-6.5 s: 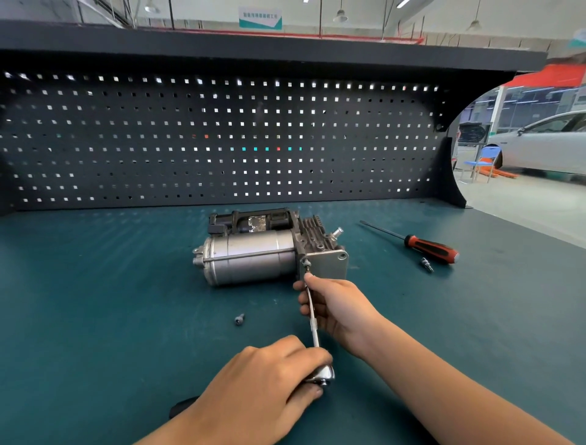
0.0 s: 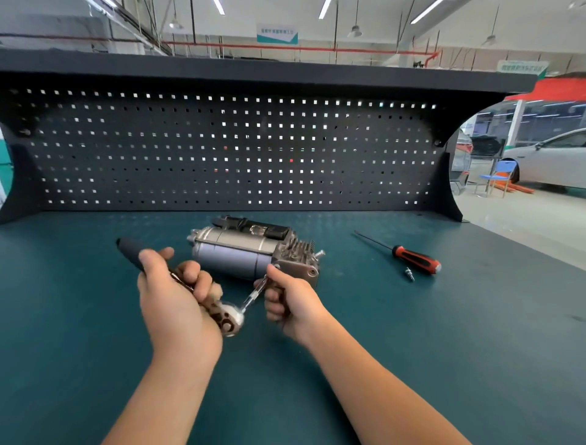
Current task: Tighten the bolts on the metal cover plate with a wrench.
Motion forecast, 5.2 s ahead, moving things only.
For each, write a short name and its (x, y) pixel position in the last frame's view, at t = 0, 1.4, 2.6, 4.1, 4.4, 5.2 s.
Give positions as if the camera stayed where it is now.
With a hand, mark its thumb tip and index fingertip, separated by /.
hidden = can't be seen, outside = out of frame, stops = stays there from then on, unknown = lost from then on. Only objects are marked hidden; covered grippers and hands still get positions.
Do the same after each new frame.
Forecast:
ratchet wrench with black grip: (209, 306) (239, 304) (202, 341) (267, 333) (210, 328) (206, 327)
left hand: (149, 237)/(174, 244) (203, 241)/(229, 265) (218, 300)/(234, 308) (270, 321)/(267, 284) (247, 299)/(267, 303) (233, 286)/(273, 304)

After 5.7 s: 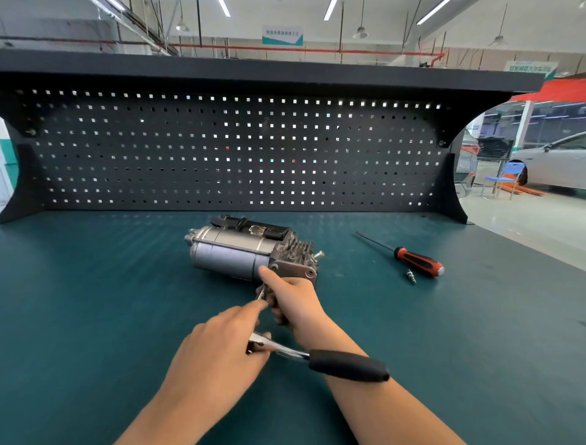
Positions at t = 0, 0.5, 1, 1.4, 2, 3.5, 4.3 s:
ratchet wrench with black grip: (279, 350) (195, 309) (244, 299) (199, 308) (193, 319) (207, 312) (152, 270)
left hand: (266, 317)/(272, 277) (248, 289)/(258, 300) (267, 307)/(264, 321) (246, 304)/(247, 308) (221, 291)/(245, 287) (248, 327)/(262, 320) (192, 279)/(192, 265)
right hand: (257, 269)/(260, 292) (257, 266)/(257, 291) (258, 269)/(262, 290) (261, 268)/(258, 292) (261, 264)/(258, 285) (262, 272)/(247, 287) (220, 308)/(220, 305)

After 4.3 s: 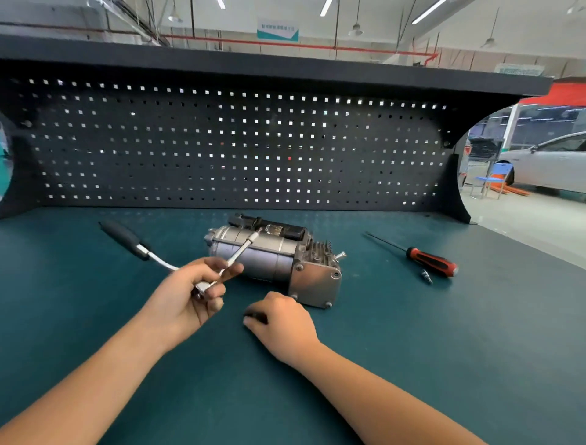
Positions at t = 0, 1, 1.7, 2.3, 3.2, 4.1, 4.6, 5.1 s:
ratchet wrench with black grip: (180, 272) (180, 313) (196, 324) (201, 326) (203, 327) (260, 341) stops
small silver bolt: hidden (331, 280) (329, 272) (334, 272) (333, 272) (355, 280) stops
left hand: (219, 281)/(221, 267) (223, 303)/(216, 291) (237, 323)/(240, 311) (241, 330)/(247, 317) (242, 332)/(249, 321) (295, 359)/(309, 364) (304, 353)/(320, 355) (312, 345)/(319, 332)
right hand: (244, 310)/(242, 306) (337, 286)/(335, 282) (333, 277)/(330, 263) (334, 279)/(332, 264) (328, 285)/(329, 262) (325, 287)/(314, 289) (326, 287)/(316, 290) (327, 282)/(317, 288)

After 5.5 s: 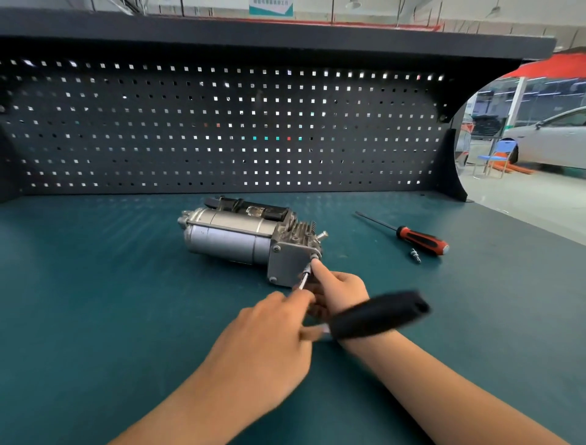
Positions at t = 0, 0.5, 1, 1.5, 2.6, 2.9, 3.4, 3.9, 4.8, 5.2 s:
ratchet wrench with black grip: (316, 331) (255, 306) (338, 346) (274, 297) (289, 383) (251, 337) (293, 386) (247, 318) (297, 384) (202, 332)
left hand: (300, 309)/(311, 293) (306, 273)/(321, 271) (331, 312)/(323, 250) (299, 297)/(296, 265) (288, 327)/(282, 262) (306, 333)/(297, 289) (298, 339)/(296, 274) (278, 320)/(307, 287) (284, 334)/(289, 262) (268, 294)/(282, 310)
right hand: (305, 259)/(295, 281) (307, 254)/(298, 275) (302, 258)/(308, 288) (345, 251)/(336, 264) (262, 278)/(271, 321) (269, 277)/(274, 307) (272, 269)/(278, 303) (278, 271)/(269, 298) (276, 265)/(281, 302) (279, 269)/(281, 291)

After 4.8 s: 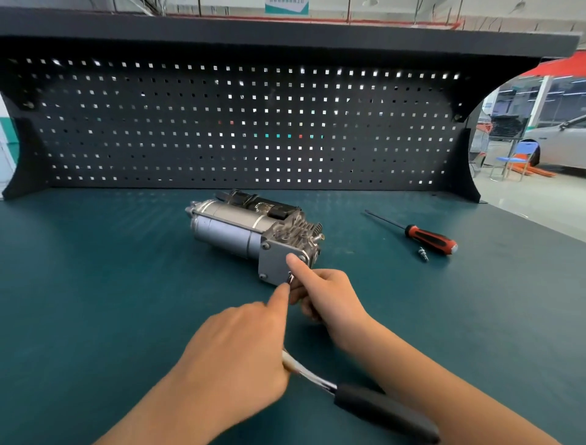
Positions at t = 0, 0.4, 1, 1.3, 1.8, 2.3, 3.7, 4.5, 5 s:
ratchet wrench with black grip: (300, 369) (212, 314) (218, 306) (239, 290) (214, 321) (263, 332) (249, 302) (209, 300) (229, 306)
left hand: (289, 321)/(296, 253) (274, 279)/(288, 296) (280, 285)/(294, 299) (260, 293)/(286, 274) (256, 289)/(292, 289) (297, 314)/(291, 306) (291, 296)/(289, 283) (251, 274)/(274, 285) (274, 312)/(291, 271)
right hand: (283, 257)/(287, 292) (286, 260)/(288, 281) (282, 260)/(290, 282) (285, 257)/(278, 289) (283, 259)/(287, 283) (283, 261)/(287, 292) (288, 258)/(290, 280) (286, 255)/(287, 286) (287, 256)/(292, 289)

